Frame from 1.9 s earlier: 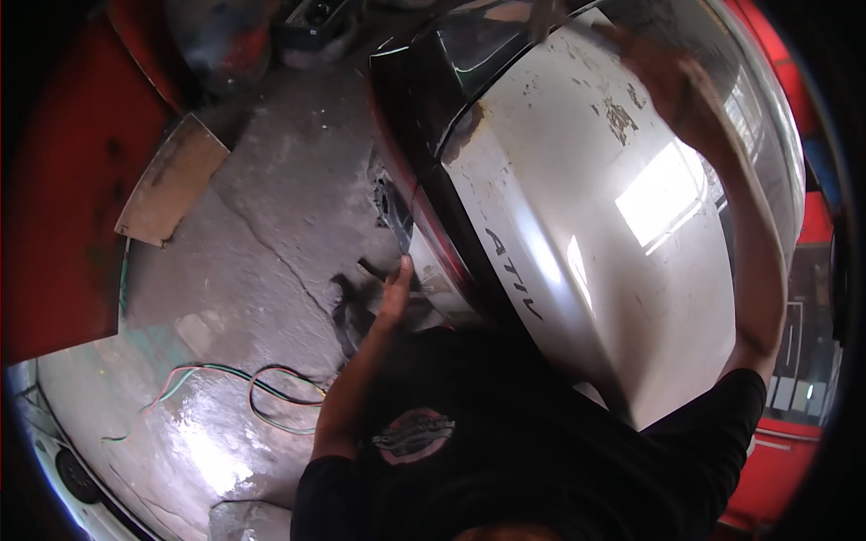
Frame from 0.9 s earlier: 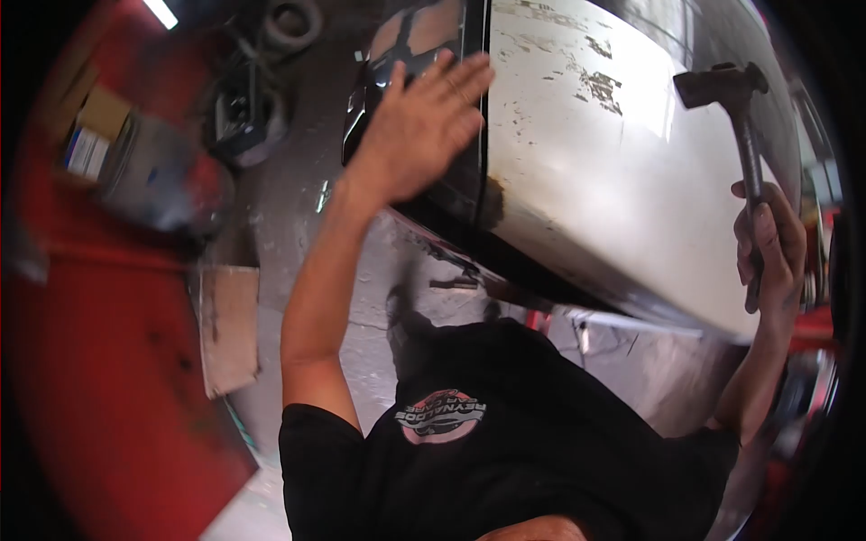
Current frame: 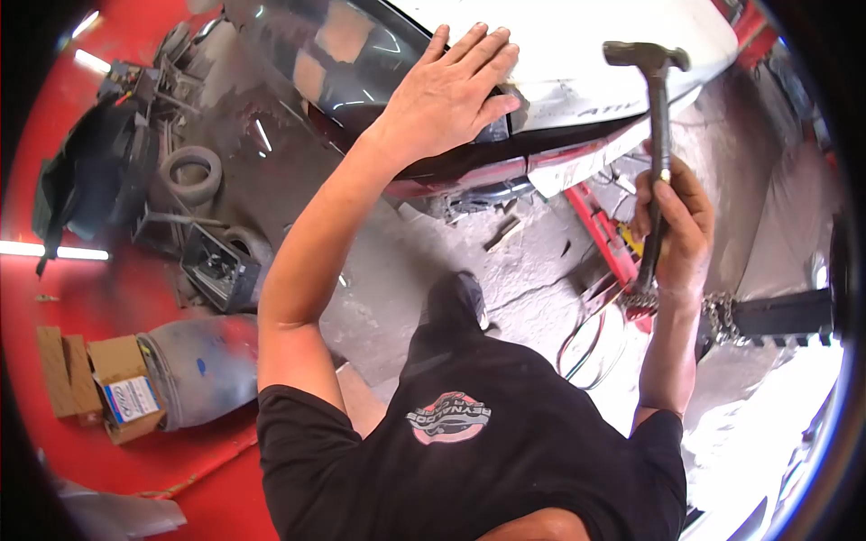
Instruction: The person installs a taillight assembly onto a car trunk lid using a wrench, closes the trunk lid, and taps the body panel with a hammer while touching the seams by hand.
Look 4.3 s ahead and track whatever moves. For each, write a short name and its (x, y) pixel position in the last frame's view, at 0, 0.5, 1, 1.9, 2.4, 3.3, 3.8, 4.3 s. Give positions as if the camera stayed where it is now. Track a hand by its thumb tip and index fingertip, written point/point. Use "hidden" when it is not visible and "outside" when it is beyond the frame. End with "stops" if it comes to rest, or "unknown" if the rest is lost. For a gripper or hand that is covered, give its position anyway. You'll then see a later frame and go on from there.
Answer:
metal hammer with black grip: (660, 142) (619, 273) (418, 222) (405, 98) (398, 90) (369, 67) (380, 68) (410, 102)
left hand: (510, 98)/(507, 49) (443, 65)/(451, 19) (397, 74)/(422, 34) (388, 18)/outside (385, 15)/outside stops
right hand: (664, 183)/(650, 145) (582, 291)/(622, 260) (377, 227)/(440, 220) (384, 131)/(423, 92) (372, 118)/(425, 81) (359, 94)/(404, 55) (355, 99)/(404, 62) (372, 124)/(440, 102)

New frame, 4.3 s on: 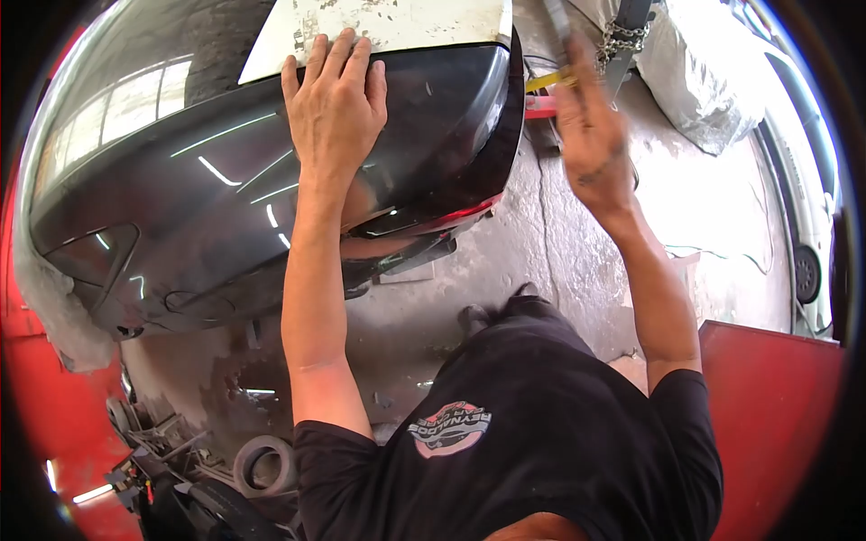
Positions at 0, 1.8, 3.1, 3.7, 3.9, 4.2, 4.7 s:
metal hammer with black grip: (567, 51) (582, 60) (517, 78) (618, 270) (611, 307) (618, 327) (616, 288)
left hand: (377, 60)/(365, 39) (379, 59)/(369, 37) (375, 61)/(365, 39) (559, 73)/(531, 21) (515, 76)/(489, 25) (350, 63)/(303, 41) (527, 72)/(525, 26)
right hand: (565, 83)/(574, 39) (583, 92)/(593, 48) (534, 96)/(534, 53) (612, 277)/(610, 275) (608, 310)/(607, 312) (616, 330)/(615, 335) (614, 292)/(612, 295)

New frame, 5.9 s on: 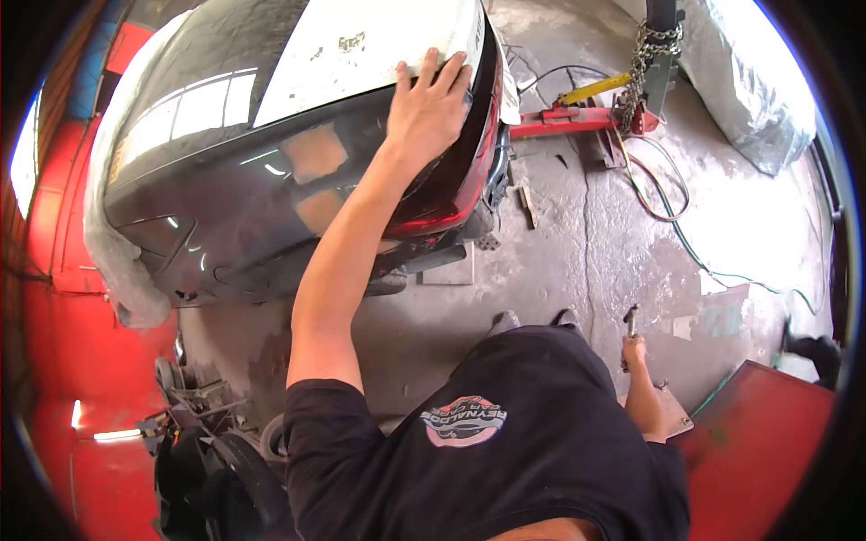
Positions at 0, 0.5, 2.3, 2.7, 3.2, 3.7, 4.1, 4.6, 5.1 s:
metal hammer with black grip: (631, 330) (596, 333) (647, 319) (655, 277) (661, 222) (653, 218) (650, 185) (657, 186) (628, 204)
left hand: (467, 101)/(467, 66) (481, 219)/(493, 200) (418, 54)/(383, 45) unknown
right hand: (625, 334)/(627, 337) (584, 341)/(589, 338) (666, 314)/(665, 313) (660, 292)/(661, 298) (684, 191)/(678, 184) (676, 183)/(676, 188) (670, 139)/(665, 141) (667, 139)/(663, 143) (635, 153)/(631, 156)

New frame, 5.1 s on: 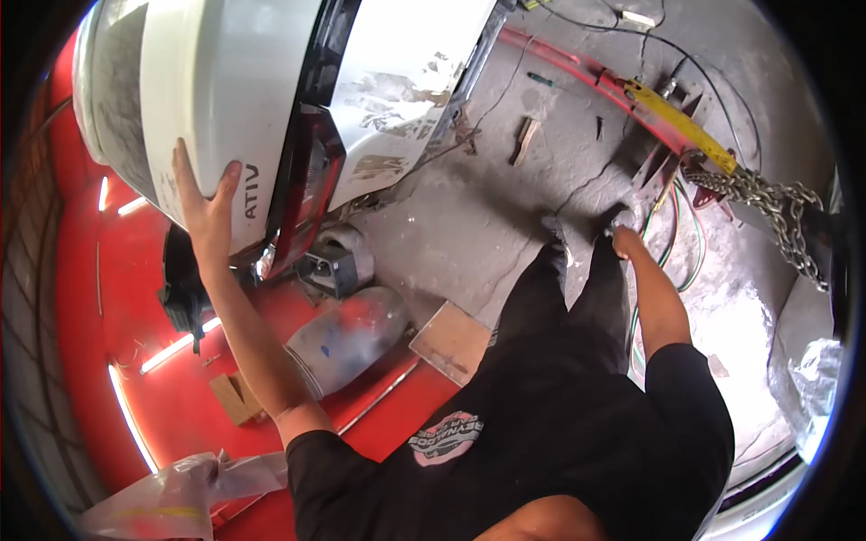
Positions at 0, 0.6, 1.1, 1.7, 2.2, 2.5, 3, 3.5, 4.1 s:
metal hammer with black grip: (613, 234) (564, 147) stops
left hand: (235, 159)/(183, 137) (235, 159)/(185, 143) (211, 220)/(182, 190) (490, 346)/(491, 338) (478, 363)/(482, 357) (481, 371)/(486, 366) (492, 395)/(502, 388) (475, 414)/(486, 410) (476, 362)/(491, 359)
right hand: (619, 240)/(617, 234) (523, 226)/(521, 220) (649, 294)/(652, 284) (588, 372)/(594, 359) (547, 429)/(555, 414) (549, 435)/(558, 420) (571, 441)/(581, 425) (575, 447)/(582, 427) (581, 426)/(582, 420)

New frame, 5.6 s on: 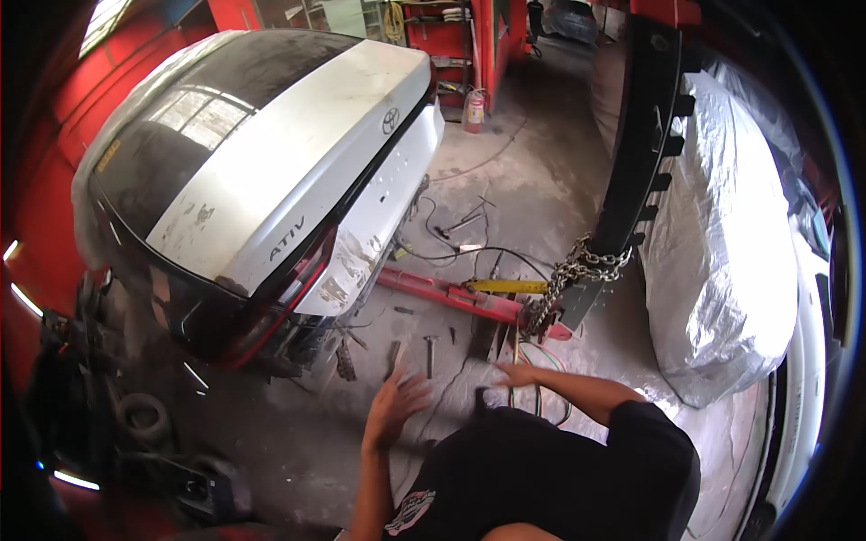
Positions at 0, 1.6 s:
left hand: (392, 384)/(406, 361) (384, 450)/(387, 444)
right hand: (492, 384)/(490, 360) (497, 354)/(495, 349)

